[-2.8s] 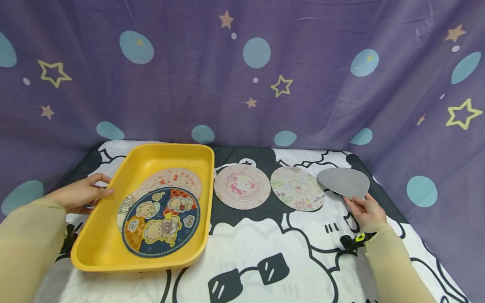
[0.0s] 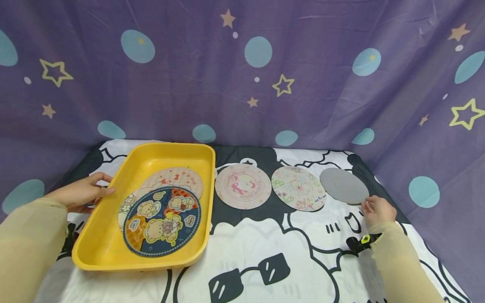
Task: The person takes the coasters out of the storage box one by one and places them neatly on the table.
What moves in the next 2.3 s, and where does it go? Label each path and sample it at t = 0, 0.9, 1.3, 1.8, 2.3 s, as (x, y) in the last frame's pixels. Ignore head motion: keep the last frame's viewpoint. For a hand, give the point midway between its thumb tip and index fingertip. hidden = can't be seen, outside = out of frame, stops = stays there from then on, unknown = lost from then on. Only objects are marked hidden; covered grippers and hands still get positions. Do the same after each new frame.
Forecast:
right hand: (367, 197) (346, 185) (338, 181) (332, 178) (324, 176)

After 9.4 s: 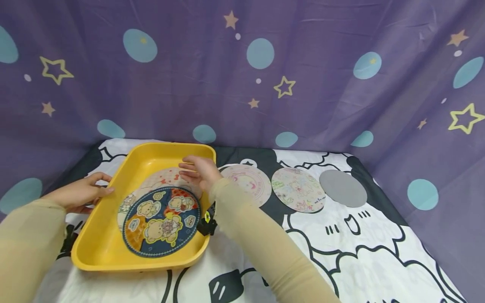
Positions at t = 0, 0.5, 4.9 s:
right hand: (178, 158) (174, 165) (161, 193)

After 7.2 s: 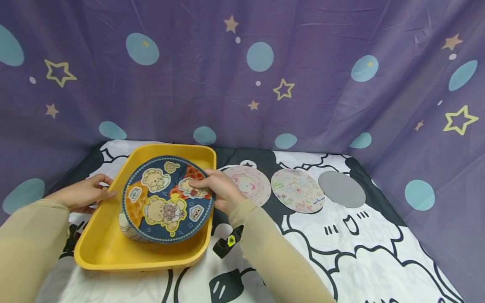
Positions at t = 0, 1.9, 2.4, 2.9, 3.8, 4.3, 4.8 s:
dark blue cartoon bear coaster: (168, 199) (220, 209) (236, 218) (248, 225) (258, 234) stops
right hand: (182, 177) (231, 188) (243, 197) (254, 202) (259, 211) (257, 210) (254, 211)

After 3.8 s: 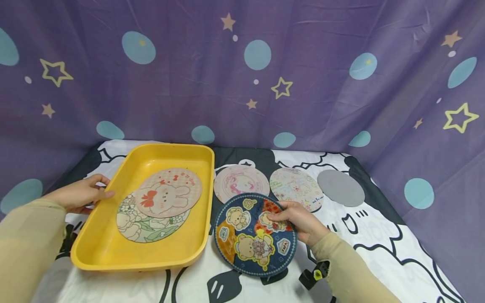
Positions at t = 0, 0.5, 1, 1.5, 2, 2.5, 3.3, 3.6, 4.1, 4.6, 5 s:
dark blue cartoon bear coaster: (255, 234) (254, 234) (252, 235) (247, 234) stops
right hand: (257, 211) (255, 209) (252, 211) (246, 210) (242, 210) (243, 211) (243, 210) (244, 210) (249, 205) (247, 195) (239, 185)

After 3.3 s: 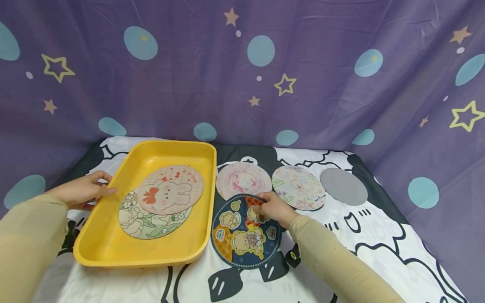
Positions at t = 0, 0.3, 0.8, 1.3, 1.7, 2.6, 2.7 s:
right hand: (245, 208) (247, 208) (252, 203) (249, 193) (241, 183) (216, 162) (214, 160)

